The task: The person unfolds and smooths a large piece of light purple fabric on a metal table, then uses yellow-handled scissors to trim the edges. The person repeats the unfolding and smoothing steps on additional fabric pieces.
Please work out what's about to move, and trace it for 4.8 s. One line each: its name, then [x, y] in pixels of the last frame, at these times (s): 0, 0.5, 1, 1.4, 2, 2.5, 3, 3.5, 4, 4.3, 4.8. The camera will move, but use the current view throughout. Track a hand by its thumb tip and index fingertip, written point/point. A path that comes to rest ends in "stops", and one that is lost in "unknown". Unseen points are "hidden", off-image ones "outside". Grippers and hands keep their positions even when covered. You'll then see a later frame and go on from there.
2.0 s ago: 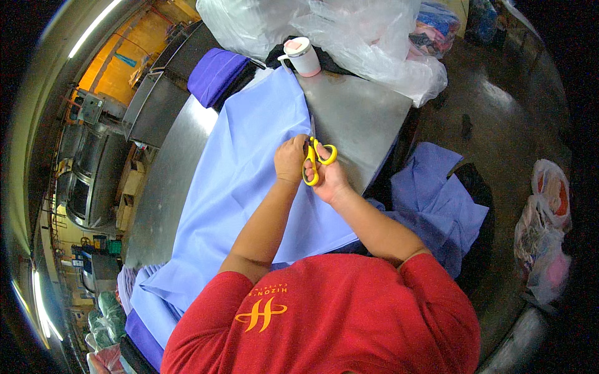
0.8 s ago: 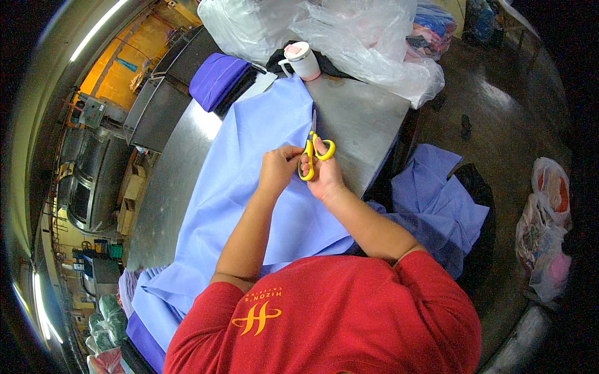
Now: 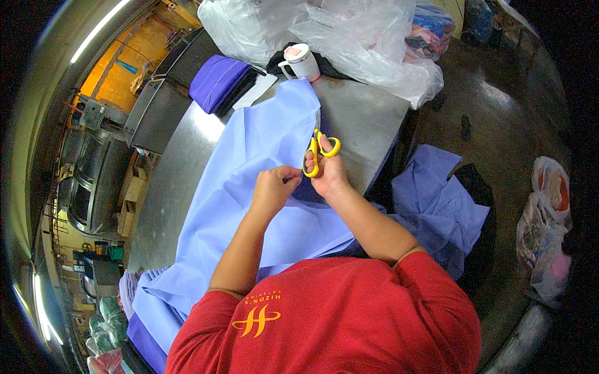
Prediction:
yellow-handled scissors: [317, 138] [321, 138] [323, 138] [333, 136] [335, 135] [337, 136] [347, 133] [360, 126] [361, 128] [361, 131] [346, 131]
large light purple fabric: [239, 192] [240, 191] [239, 191] [240, 191] [240, 192] [243, 193] [244, 194] [249, 192] [253, 189] [282, 191] [295, 181]
left hand: [298, 180]/[297, 173] [298, 185]/[299, 177] [299, 188]/[299, 182] [301, 196]/[302, 189] [301, 201]/[304, 194] [302, 206]/[305, 200] [302, 217]/[306, 211] [299, 226]/[303, 220] [305, 224]/[310, 212] [323, 143]/[324, 133] [325, 71]/[326, 70]
right hand: [326, 134]/[314, 142] [329, 135]/[317, 144] [330, 134]/[321, 145] [339, 133]/[328, 142] [342, 132]/[333, 142] [344, 133]/[336, 144] [356, 128]/[345, 136] [370, 122]/[357, 129] [367, 125]/[357, 131] [369, 130]/[357, 136] [354, 139]/[343, 142]

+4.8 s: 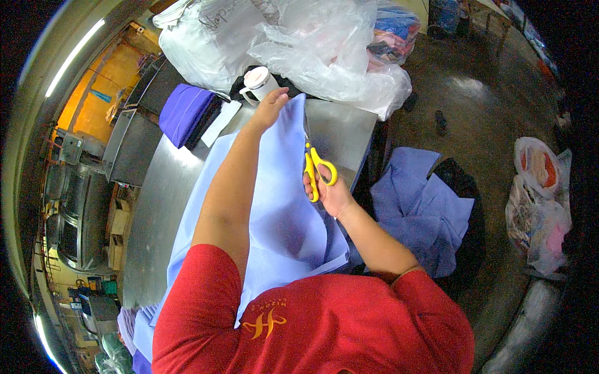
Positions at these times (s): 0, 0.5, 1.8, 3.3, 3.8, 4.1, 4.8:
yellow-handled scissors: [310, 156] [295, 154] [259, 182] [264, 183] stops
large light purple fabric: [267, 210] [264, 200] [223, 242] [223, 247] [223, 245] [223, 246] [227, 251]
left hand: [284, 94]/[287, 91] [254, 83]/[250, 86] [183, 124]/[184, 114] [179, 125]/[174, 118] [178, 123]/[171, 118] [173, 121]/[168, 117] [192, 131]/[187, 118]
right hand: [319, 164]/[309, 167] [300, 181]/[298, 160] [280, 229]/[266, 181] [279, 233]/[262, 185] [280, 233]/[266, 190] [283, 231]/[270, 191] [291, 240]/[263, 184]

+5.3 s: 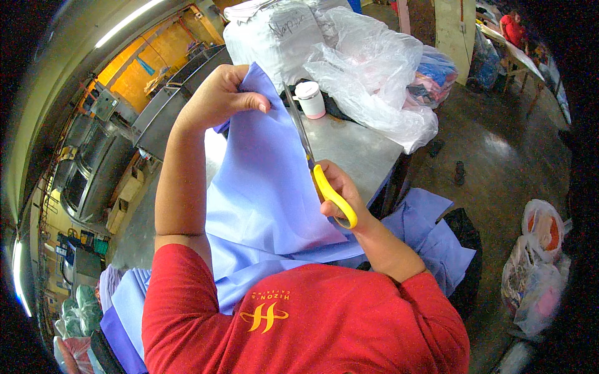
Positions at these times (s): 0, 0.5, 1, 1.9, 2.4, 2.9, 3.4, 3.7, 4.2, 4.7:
left hand: [271, 110]/[265, 99] [270, 111]/[265, 100] [276, 118]/[271, 107] [288, 131]/[282, 117] [289, 135]/[284, 120] [295, 144]/[292, 128] [296, 147]/[297, 132] [295, 149]/[290, 134] [294, 153]/[290, 139] [297, 158]/[293, 143]

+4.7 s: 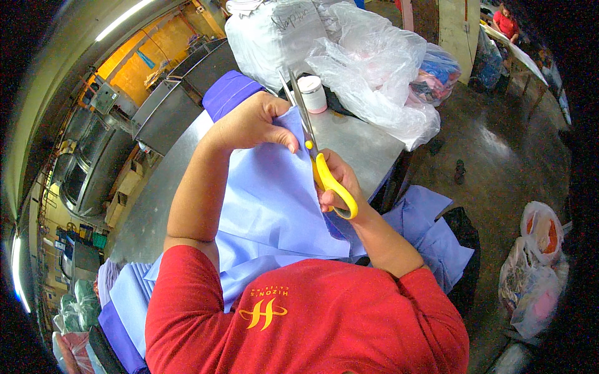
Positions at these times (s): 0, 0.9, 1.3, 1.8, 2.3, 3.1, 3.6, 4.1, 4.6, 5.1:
yellow-handled scissors: [312, 151] [364, 146] [369, 156] [365, 152] [357, 147] stops
large light purple fabric: [266, 217] [270, 200] [263, 209] [261, 212] [260, 214] [237, 242] [220, 281] [207, 302] [250, 330] [302, 315]
left hand: [299, 152]/[295, 138] [291, 87]/[278, 62] [304, 200]/[301, 178] unknown
right hand: [325, 198]/[312, 163] [363, 159]/[372, 143] [378, 165]/[378, 153] [373, 173]/[375, 157] [366, 167]/[367, 153] [318, 211]/[337, 188] [256, 224]/[241, 207] [205, 239]/[204, 194] [350, 350]/[333, 354] [456, 299]/[440, 299]

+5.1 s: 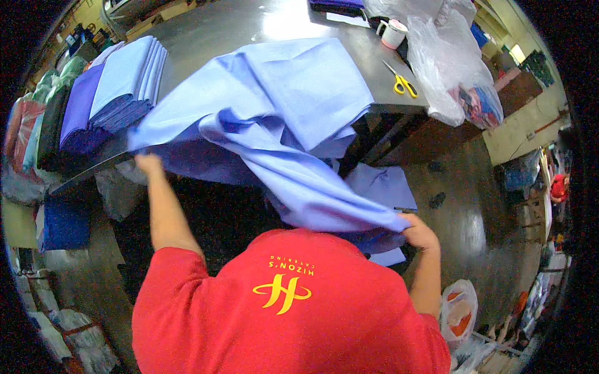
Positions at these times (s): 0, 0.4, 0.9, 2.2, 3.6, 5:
large light purple fabric: [271, 136] [261, 199] [249, 180] [332, 181] [338, 189] [371, 206]
left hand: [149, 153]/[143, 152] [57, 168]/[52, 163] unknown
right hand: [396, 235]/[384, 222] [453, 248]/[451, 250] [477, 210]/[473, 203] [385, 169]/[391, 140] [377, 219]/[379, 213] [502, 233]/[505, 236]

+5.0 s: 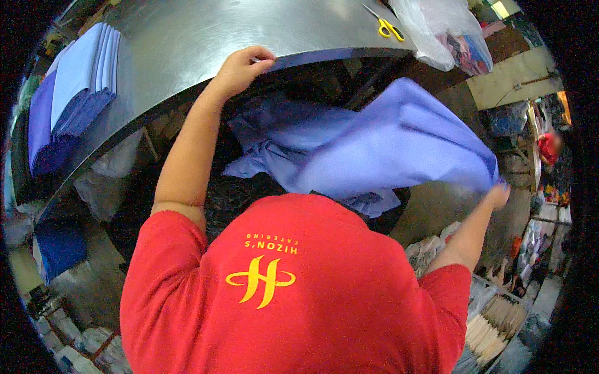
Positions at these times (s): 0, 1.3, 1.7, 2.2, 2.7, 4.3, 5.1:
large light purple fabric: [365, 154] [348, 158] [359, 161] [361, 162] [349, 170] [384, 128] [297, 90]
left hand: [269, 65]/[269, 62] [346, 137]/[364, 127] [358, 143]/[370, 133] [372, 139]/[373, 124] [359, 123]/[359, 115] [229, 133]/[232, 128] [140, 124]/[139, 124]
right hand: [500, 184]/[502, 186] [405, 152]/[397, 138] [378, 168]/[401, 131] [403, 141]/[411, 124] [364, 152]/[366, 143] unknown

